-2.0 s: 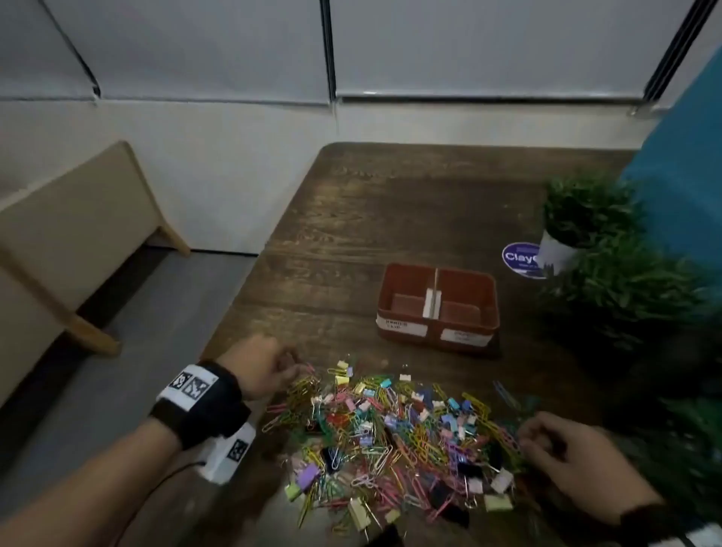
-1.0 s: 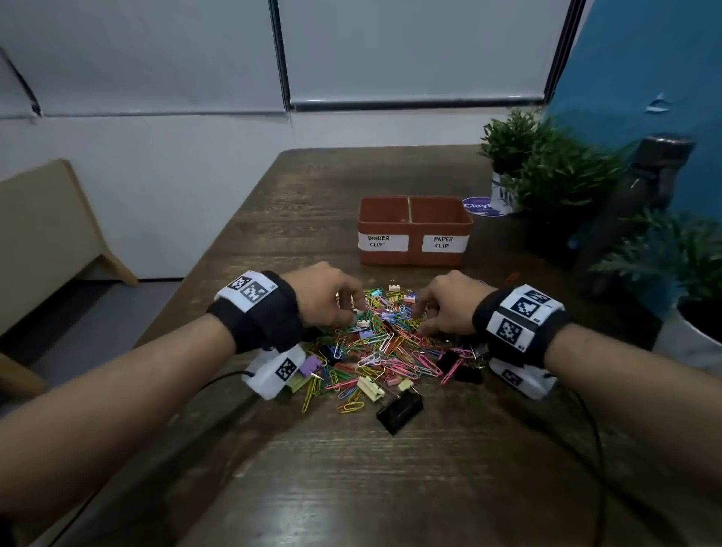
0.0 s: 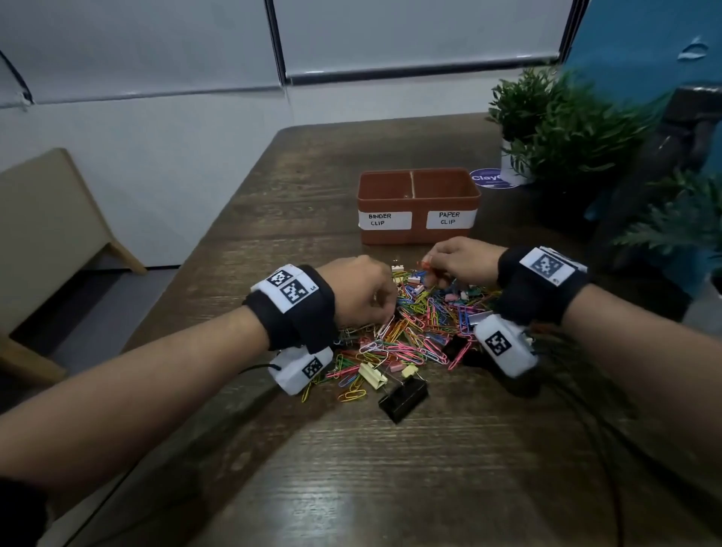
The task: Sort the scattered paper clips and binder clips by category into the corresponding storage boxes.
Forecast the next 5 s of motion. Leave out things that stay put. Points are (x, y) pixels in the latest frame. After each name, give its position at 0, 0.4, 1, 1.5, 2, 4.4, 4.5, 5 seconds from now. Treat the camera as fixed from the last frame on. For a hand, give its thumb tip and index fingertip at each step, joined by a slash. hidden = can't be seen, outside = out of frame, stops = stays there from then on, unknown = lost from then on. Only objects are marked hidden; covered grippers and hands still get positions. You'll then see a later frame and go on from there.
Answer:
left hand: (388, 313)/(387, 314) (399, 332)/(399, 303) (352, 224)/(346, 251) (329, 258)/(318, 262) (298, 303)/(293, 290) (413, 145)/(416, 157) (412, 159)/(408, 174) (379, 331)/(378, 315)
right hand: (427, 257)/(424, 271) (410, 243)/(443, 279) (420, 309)/(412, 285) (421, 278)/(417, 278) (374, 246)/(386, 270) (451, 139)/(445, 152) (441, 146)/(439, 161) (410, 335)/(413, 315)

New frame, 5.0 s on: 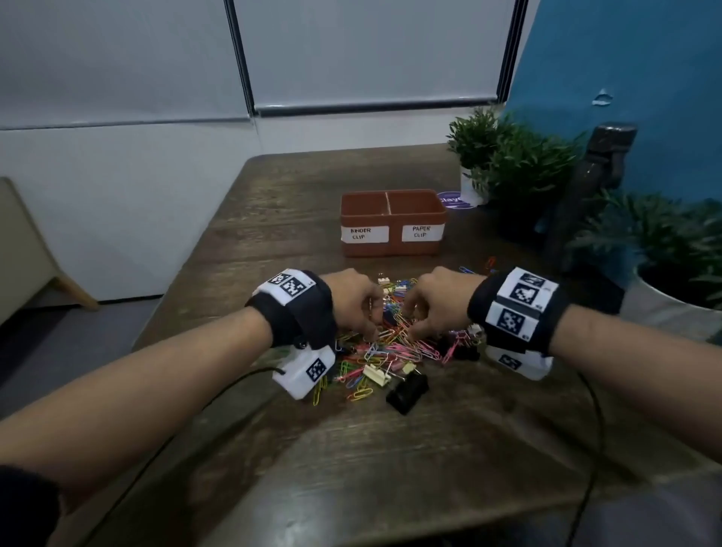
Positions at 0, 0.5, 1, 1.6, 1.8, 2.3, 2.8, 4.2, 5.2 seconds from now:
bunch of colored paper clips: hidden hidden hidden hidden hidden (416, 282) (436, 290) hidden (449, 250)
bunch of pale paper clips: hidden hidden hidden hidden hidden hidden (362, 318) hidden (348, 248)
left hand: (377, 336)/(375, 321) (369, 345)/(381, 323) (379, 338)/(377, 321) (372, 330)/(370, 328) (366, 303)/(366, 300) (360, 276)/(349, 290) (379, 339)/(369, 339) (372, 335)/(346, 328) (344, 245)/(357, 250)
right hand: (406, 337)/(405, 319) (425, 319)/(421, 323) (412, 337)/(413, 328) (408, 351)/(393, 323) (411, 335)/(403, 327) (427, 285)/(412, 290) (433, 277)/(438, 279) (402, 316)/(407, 313) (443, 236)/(446, 244)

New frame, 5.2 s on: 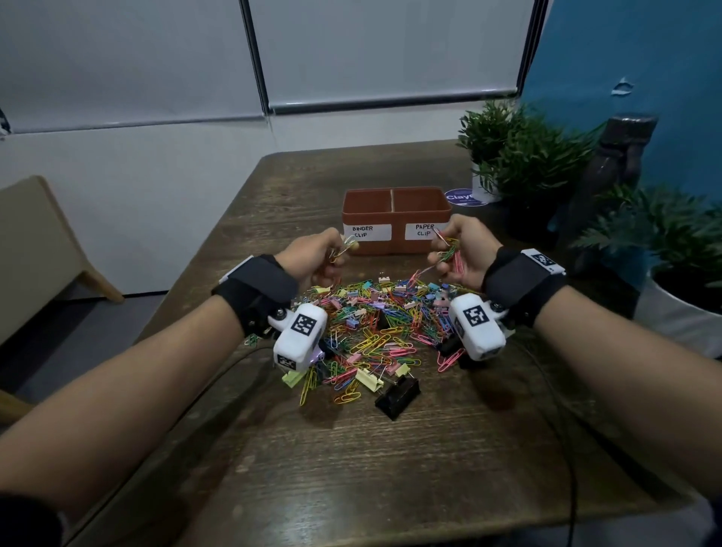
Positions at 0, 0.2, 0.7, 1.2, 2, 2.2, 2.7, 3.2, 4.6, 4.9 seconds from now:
bunch of colored paper clips: (448, 249) (451, 216) (432, 173) hidden hidden hidden hidden hidden hidden hidden
bunch of pale paper clips: (343, 246) (351, 223) (400, 175) hidden hidden hidden hidden hidden hidden hidden
bunch of pink and blue paper clips: hidden hidden hidden hidden hidden hidden hidden (456, 255) hidden (476, 272)
left hand: (339, 244)/(352, 248) (347, 222)/(363, 226) (389, 174)/(393, 177) (421, 163)/(421, 182) (414, 245)/(414, 249) (398, 260)/(401, 261) (399, 290)/(401, 281) (398, 319)/(401, 306) (373, 240)/(375, 258) (378, 272)/(378, 275)
right hand: (442, 234)/(444, 243) (447, 206)/(446, 211) (435, 163)/(430, 163) (431, 138)/(428, 173) (483, 270)/(477, 273) (484, 275)/(452, 272) (462, 297)/(453, 280) (458, 257)/(448, 261) (459, 303)/(472, 295) (466, 303)/(469, 297)

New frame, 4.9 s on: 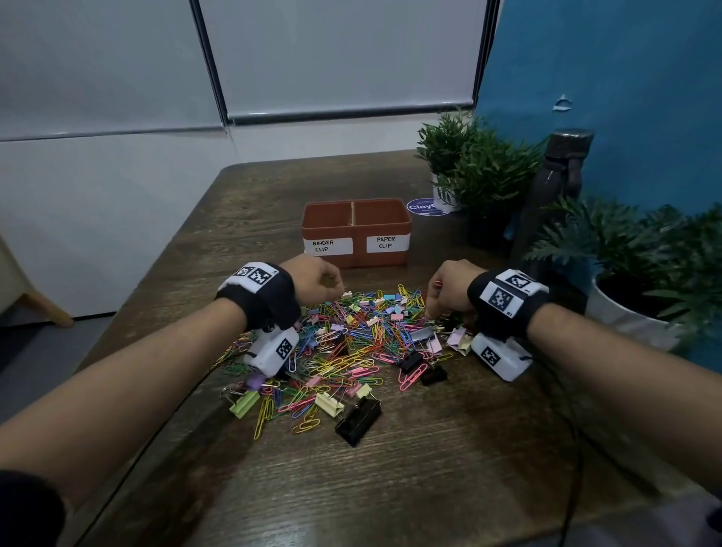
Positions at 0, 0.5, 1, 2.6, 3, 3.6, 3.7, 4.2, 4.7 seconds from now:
bunch of pink and blue paper clips: (435, 284) (440, 269) (433, 266) (404, 204) hidden hidden hidden hidden hidden
bunch of yellow and green paper clips: hidden (331, 284) (306, 248) (335, 214) (364, 199) hidden hidden hidden hidden
left hand: (338, 289)/(338, 292) (344, 302)/(341, 302) (313, 225)/(313, 243) (340, 205)/(331, 221) (364, 190)/(350, 201) (399, 201)/(394, 210) (409, 201)/(395, 213) (371, 316)/(370, 307) (369, 333)/(382, 315)
right hand: (427, 316)/(430, 309) (418, 289)/(423, 290) (429, 264)/(434, 267) (397, 187)/(398, 192) (386, 178)/(388, 193) (413, 210)/(404, 207) (419, 240)/(406, 233) (468, 318)/(446, 291) (460, 312)/(452, 306)

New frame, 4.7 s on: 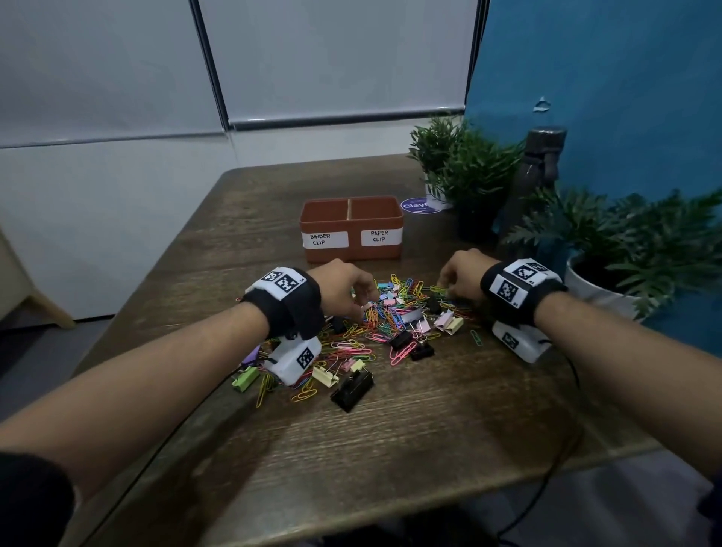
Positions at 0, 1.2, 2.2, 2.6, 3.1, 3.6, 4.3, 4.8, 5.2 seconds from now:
bunch of pink and green paper clips: hidden (320, 242) hidden hidden (317, 206) hidden hidden hidden hidden
bunch of yellowish paper clips: hidden (407, 259) hidden hidden (381, 207) hidden hidden hidden hidden
left hand: (363, 315)/(375, 299) (320, 226)/(325, 228) (266, 264)/(255, 282) (271, 218)/(268, 249) (321, 181)/(322, 207) (369, 158)/(366, 186) (299, 329)/(302, 322) (261, 349)/(284, 338) (295, 338)/(304, 321)
right hand: (448, 296)/(441, 291) (401, 257)/(392, 256) (319, 322)/(320, 316) (349, 221)/(354, 230) (365, 191)/(372, 198) (404, 177)/(399, 181) (348, 317)/(337, 310) (346, 344)/(330, 323) (321, 349)/(309, 333)

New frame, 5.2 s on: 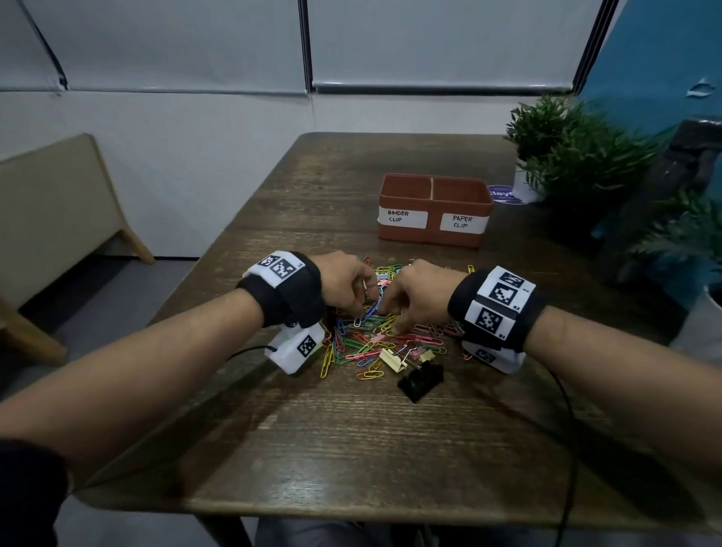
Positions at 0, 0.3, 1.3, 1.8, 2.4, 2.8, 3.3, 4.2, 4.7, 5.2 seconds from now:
bunch of mixed paper clips: (364, 285) (358, 276) (358, 259) (358, 251) (313, 224) hidden hidden hidden hidden (344, 221)
bunch of pink and orange paper clips: hidden hidden (411, 270) (418, 267) hidden hidden hidden hidden (395, 249) (424, 230)
left hand: (364, 314)/(375, 299) (353, 290)/(368, 283) (369, 296)/(369, 288) (358, 244)/(361, 237) (314, 223)/(331, 219) (315, 241)/(340, 247) (299, 256)/(298, 236) (328, 279)/(323, 274) (325, 279)/(322, 281) (343, 221)/(340, 224)
right hand: (389, 331)/(378, 311) (386, 334)/(383, 316) (408, 273)/(400, 277) (416, 254)/(411, 260) (366, 223)/(379, 238) (353, 288)/(357, 276) (358, 289)/(360, 279) (370, 254)/(379, 270) (395, 246)/(400, 242) (418, 227)/(400, 219)

